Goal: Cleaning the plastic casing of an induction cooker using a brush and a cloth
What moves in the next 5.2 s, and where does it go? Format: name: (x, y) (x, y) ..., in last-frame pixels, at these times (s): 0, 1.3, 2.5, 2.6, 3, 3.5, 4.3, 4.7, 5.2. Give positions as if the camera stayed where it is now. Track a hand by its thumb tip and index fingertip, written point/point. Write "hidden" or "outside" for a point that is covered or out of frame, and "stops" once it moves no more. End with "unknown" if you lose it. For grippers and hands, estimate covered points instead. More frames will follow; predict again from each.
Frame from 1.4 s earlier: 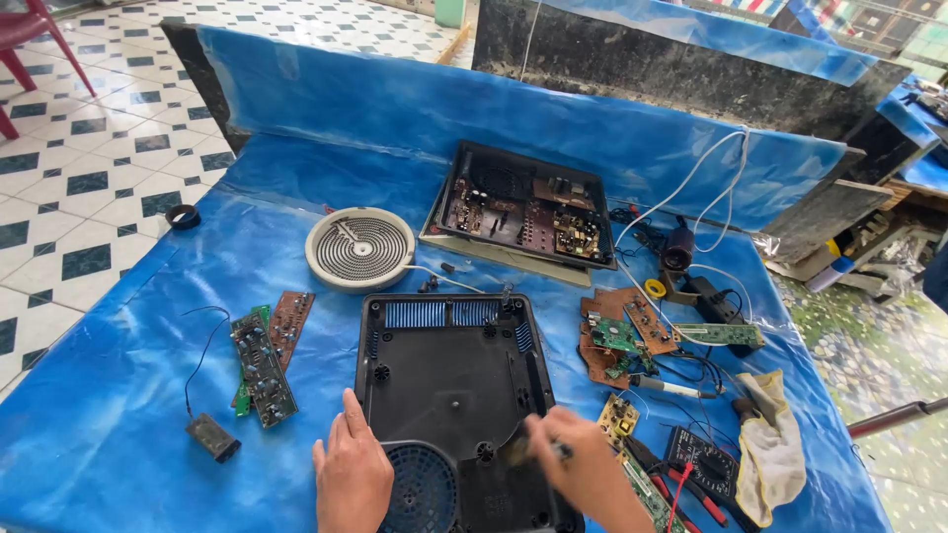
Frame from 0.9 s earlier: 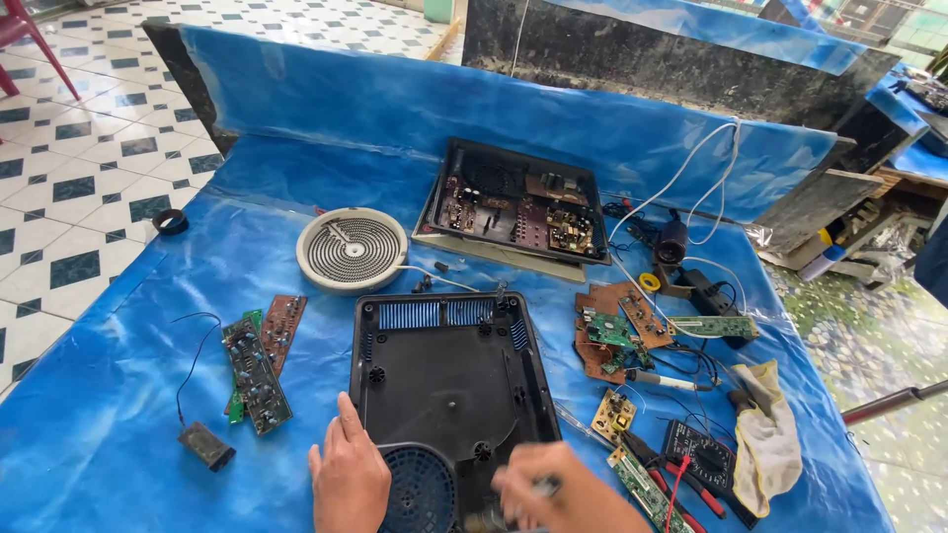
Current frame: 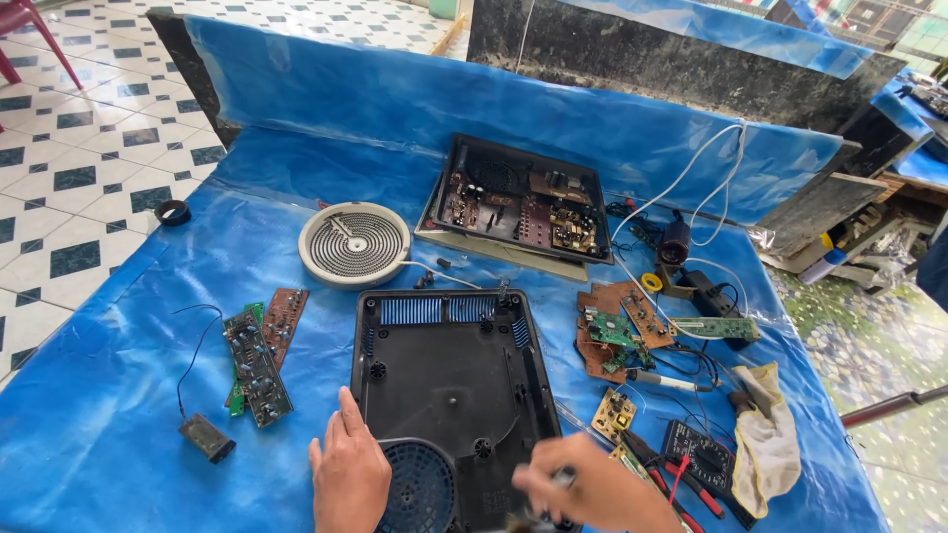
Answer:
small paint brush: (544, 499) (527, 481) (525, 459) (514, 473) (530, 466) (553, 388) (544, 371) (532, 334) (538, 340)
left hand: (365, 430)/(340, 389) (364, 429)/(339, 389) (394, 320)/(372, 295) (404, 315)/(375, 288) (381, 307)/(358, 286) (380, 311)/(367, 280) (362, 306)/(365, 283) stops
right hand: (516, 477)/(537, 510) (507, 461)/(517, 486) (521, 431)/(525, 440) (507, 446)/(511, 455) (531, 439)/(535, 459) (546, 378)/(558, 391) (543, 346)/(557, 371) (528, 310)/(541, 334) (526, 329)/(539, 359)

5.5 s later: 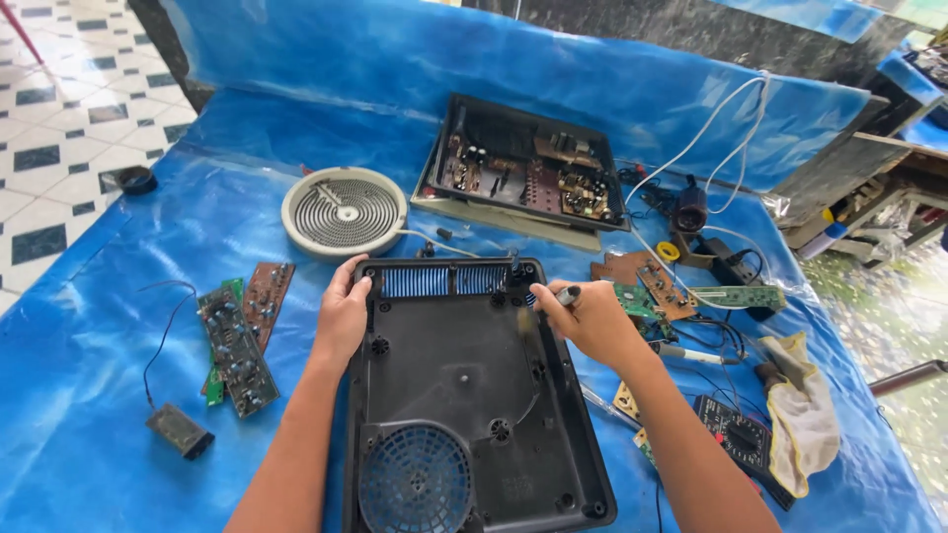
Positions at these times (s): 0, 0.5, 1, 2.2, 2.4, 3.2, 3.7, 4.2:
black plastic cooker casing: (465, 394) (475, 389) (485, 382) (490, 376) (490, 376) (481, 380) stops
small paint brush: (548, 306) (548, 337) (552, 311) (547, 306) (552, 326) (551, 292) (550, 309) (553, 305)
right hand: (536, 286)/(554, 327) (538, 313)/(545, 349) (542, 285)/(559, 325) (534, 288)/(552, 317) (539, 295)/(552, 336) (538, 274)/(547, 302) (541, 287)/(564, 322) (556, 299)/(549, 305)

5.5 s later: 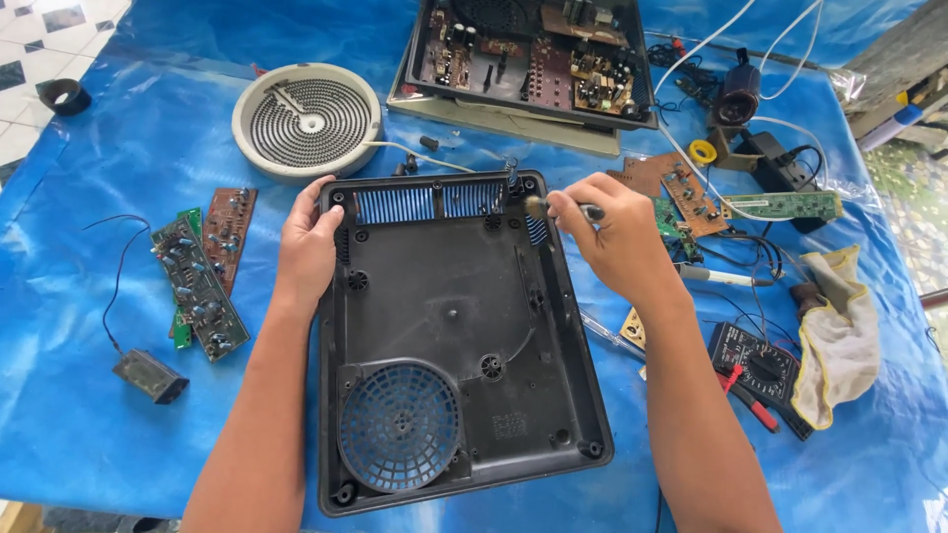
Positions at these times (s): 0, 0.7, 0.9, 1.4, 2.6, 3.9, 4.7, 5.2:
small paint brush: (563, 209) (564, 230) (557, 274) (550, 305) (546, 318) (568, 283) (557, 241) (551, 259)
right hand: (553, 190)/(556, 227) (558, 189)/(568, 243) (546, 233)/(556, 272) (534, 266)/(548, 311) (537, 296)/(539, 323) (554, 237)/(569, 289) (540, 211)/(560, 259) (542, 217)/(557, 261)

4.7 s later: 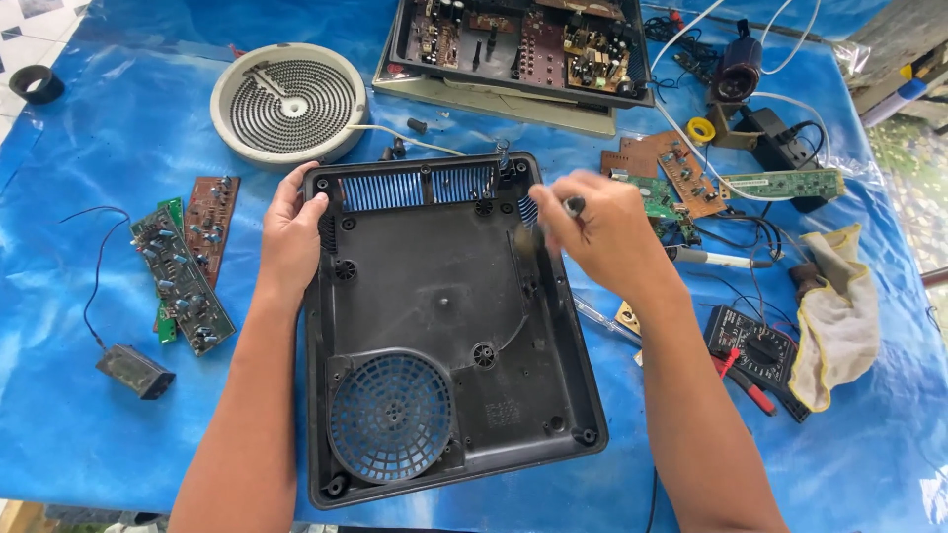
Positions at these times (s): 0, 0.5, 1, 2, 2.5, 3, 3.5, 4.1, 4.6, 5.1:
black plastic cooker casing: (446, 315) (445, 313) (447, 314) (446, 306) (444, 293) (443, 294) (441, 299) stops
small paint brush: (548, 225) (543, 244) (546, 211) (540, 236) (545, 240) stops
right hand: (530, 194)/(552, 243) (532, 200)/(548, 246) (541, 169)/(545, 215) (531, 198)/(535, 242) (519, 218)/(558, 261) (527, 221)/(532, 236) (530, 227)/(534, 235) (538, 225)/(539, 247) stops

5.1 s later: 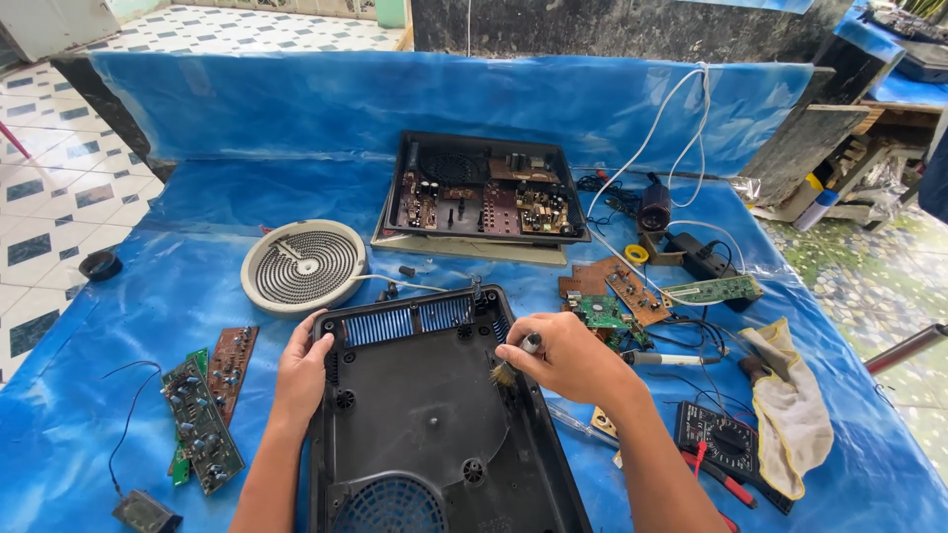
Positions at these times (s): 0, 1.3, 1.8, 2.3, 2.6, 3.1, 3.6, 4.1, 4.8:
small paint brush: (515, 360) (516, 360) (547, 287) (522, 331) (519, 343) (560, 306) (525, 343) (512, 323) (505, 325)
right hand: (506, 347)/(507, 358) (502, 354)/(506, 358) (544, 294)/(543, 290) (511, 322)/(510, 329) (507, 330)/(511, 344) (557, 292)/(575, 229) (509, 316)/(508, 319) (502, 306)/(512, 327) (493, 311)/(518, 346)

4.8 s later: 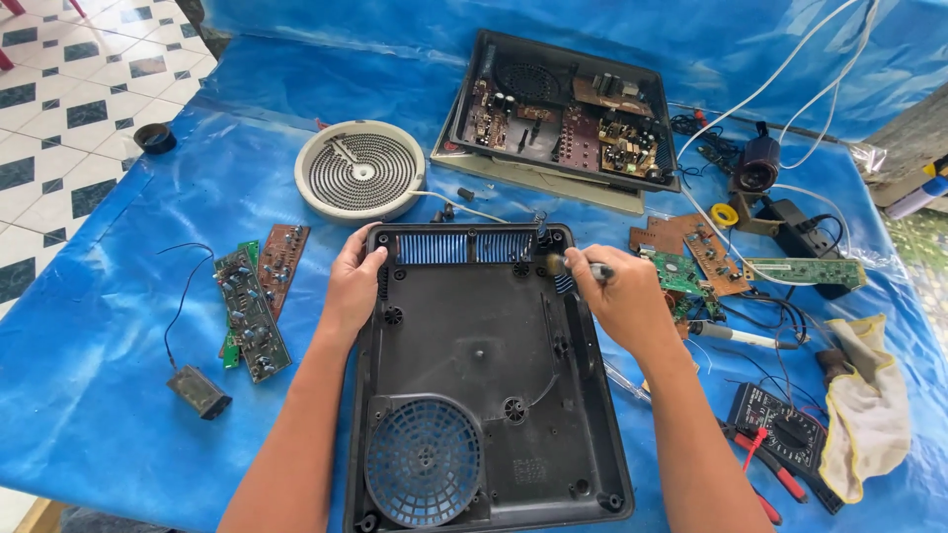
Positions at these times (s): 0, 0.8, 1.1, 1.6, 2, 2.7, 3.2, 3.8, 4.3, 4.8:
black plastic cooker casing: (480, 367) (479, 366) (481, 365) (482, 366) (484, 365) (486, 369) (495, 370) (510, 381) (520, 378) (524, 381)
small paint brush: (576, 268) (570, 267) (571, 266) (577, 264) (585, 277) (584, 288) (580, 315) (589, 288) (583, 353) (599, 284)
left hand: (377, 249)/(376, 223) (384, 248)/(380, 223) (378, 230)/(384, 213) (349, 230)/(384, 210) (342, 232)/(382, 210) (333, 234)/(378, 209) (339, 231)/(380, 197) (379, 265)/(403, 213) (423, 290)/(403, 216) (415, 282)/(409, 223)
right hand: (566, 251)/(585, 293) (574, 261)/(565, 268) (579, 252)/(571, 267) (583, 249)/(582, 281) (590, 246)/(591, 291) (582, 257)/(593, 304) (571, 274)/(586, 318) (583, 262)/(605, 301) (578, 317)/(593, 356) (591, 262)/(598, 293)

